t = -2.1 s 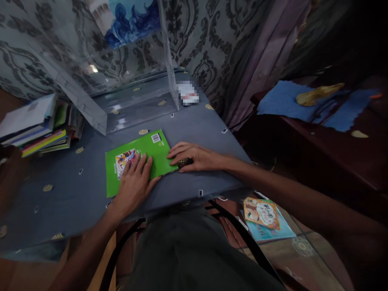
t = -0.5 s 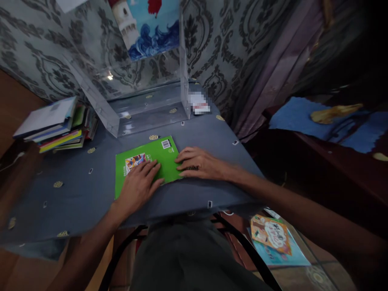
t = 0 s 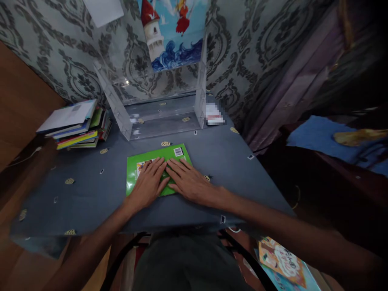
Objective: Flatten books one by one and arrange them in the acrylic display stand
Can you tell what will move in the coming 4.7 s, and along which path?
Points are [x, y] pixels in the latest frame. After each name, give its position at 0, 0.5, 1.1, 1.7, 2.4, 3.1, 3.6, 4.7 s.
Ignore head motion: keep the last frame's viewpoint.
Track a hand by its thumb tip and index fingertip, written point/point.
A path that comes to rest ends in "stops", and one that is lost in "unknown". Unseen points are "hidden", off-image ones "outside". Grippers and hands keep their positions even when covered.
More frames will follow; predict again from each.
green illustrated storybook: [159, 171] [159, 173] [162, 172] [170, 183] [169, 187] [202, 171] [197, 175] [179, 168]
left hand: [167, 177]/[170, 163] [161, 179]/[161, 165] [141, 170]/[138, 159] [147, 162]/[146, 153] [182, 196]/[182, 176] [206, 185]/[211, 167] [176, 161]/[177, 152] [161, 154]/[159, 143]
right hand: [167, 185]/[162, 169] [170, 186]/[166, 168] [175, 161]/[173, 146] [185, 170]/[186, 160] [183, 173]/[195, 168] [243, 165]/[225, 157] [194, 204]/[199, 167] [171, 206]/[158, 183]

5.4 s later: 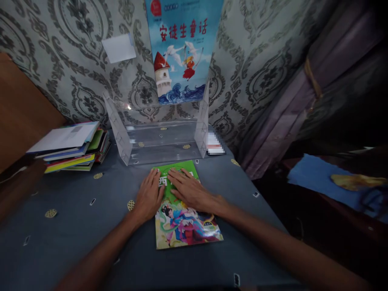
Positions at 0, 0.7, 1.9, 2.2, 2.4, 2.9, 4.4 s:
green illustrated storybook: [184, 204] [181, 202] [181, 201] [180, 198] [180, 196] [180, 199] [180, 191]
left hand: [162, 185]/[162, 173] [159, 184]/[156, 168] [189, 202]/[194, 190] [205, 229]/[215, 220] [207, 244]/[220, 237] [199, 244]/[220, 237] [199, 230]/[216, 221]
right hand: [171, 190]/[165, 178] [188, 170]/[183, 162] [192, 163]/[183, 160] [192, 164]/[183, 160] [192, 163]/[183, 160] [192, 164]/[184, 162] [190, 168]/[185, 161]

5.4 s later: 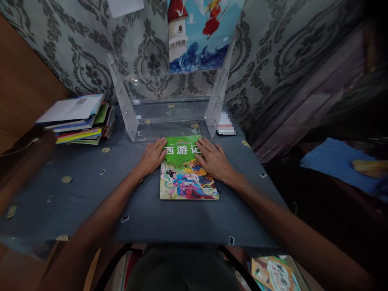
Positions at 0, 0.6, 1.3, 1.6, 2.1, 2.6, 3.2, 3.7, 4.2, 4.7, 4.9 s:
left hand: [167, 150]/[168, 142] [167, 150]/[169, 142] [160, 148]/[165, 138] [161, 147]/[165, 138] [165, 150]/[166, 138] [165, 150]/[165, 139] [165, 149]/[165, 139] [177, 160]/[182, 154] [208, 200]/[220, 193] stops
right hand: [196, 155]/[194, 144] [195, 175]/[193, 162] [157, 171]/[158, 155] [157, 190]/[157, 172] [177, 190]/[173, 174] [191, 167]/[187, 154] [194, 148]/[191, 139] [194, 147]/[191, 139] [194, 147]/[191, 138] [196, 148]/[191, 139] [198, 153]/[192, 144]

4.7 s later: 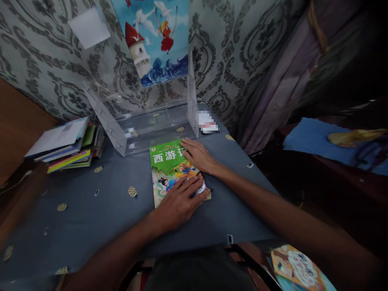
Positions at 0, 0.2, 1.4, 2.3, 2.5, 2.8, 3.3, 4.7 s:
left hand: [200, 202]/[210, 192] [200, 201]/[210, 192] [159, 167]/[157, 155] [156, 163]/[153, 152] [152, 158]/[151, 156] [157, 158]/[156, 155] [155, 158]/[160, 156] [160, 167]/[156, 153]
right hand: [183, 151]/[178, 144] [186, 156]/[179, 148] [192, 181]/[186, 161] [193, 180]/[188, 162] [193, 180]/[188, 162] [192, 182]/[188, 161] [192, 181]/[188, 159] [198, 206]/[186, 170]

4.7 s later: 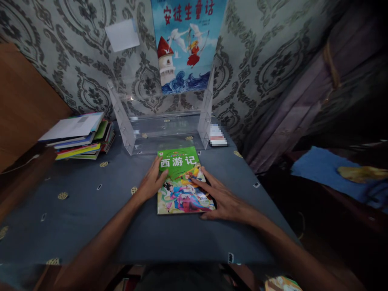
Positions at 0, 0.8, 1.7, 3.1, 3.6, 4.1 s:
green illustrated storybook: [182, 179] [182, 179] [181, 179] [182, 180] [167, 185] [164, 185]
left hand: [167, 171]/[164, 157] [168, 173]/[165, 159] [137, 151]/[126, 143] [168, 172]/[169, 160] [169, 170]/[171, 162] [164, 168]/[169, 160]
right hand: [200, 217]/[191, 179] [199, 215]/[191, 180] [197, 156]/[205, 140] [194, 161]/[189, 152] [189, 173]/[183, 164] [179, 223]/[168, 199]

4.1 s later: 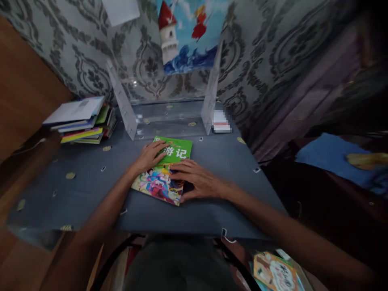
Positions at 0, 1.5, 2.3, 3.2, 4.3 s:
green illustrated storybook: [165, 170] [165, 170] [162, 172] [154, 179] [176, 171]
left hand: [165, 153]/[170, 146] [162, 151]/[162, 143] [163, 154]/[163, 145] [163, 154]/[161, 153] [160, 150]/[160, 145]
right hand: [177, 202]/[167, 181] [174, 207]/[170, 199] [184, 158]/[182, 148] [193, 189]/[184, 183] [198, 145]/[192, 144]

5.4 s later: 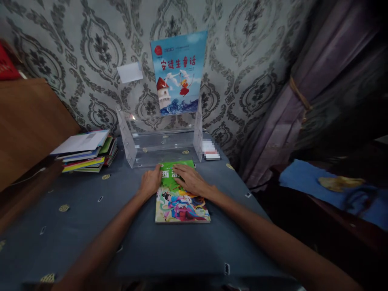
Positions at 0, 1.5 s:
left hand: [161, 171]/[161, 167] [169, 179]/[168, 167]
right hand: [175, 178]/[170, 171] [189, 199]/[188, 177]

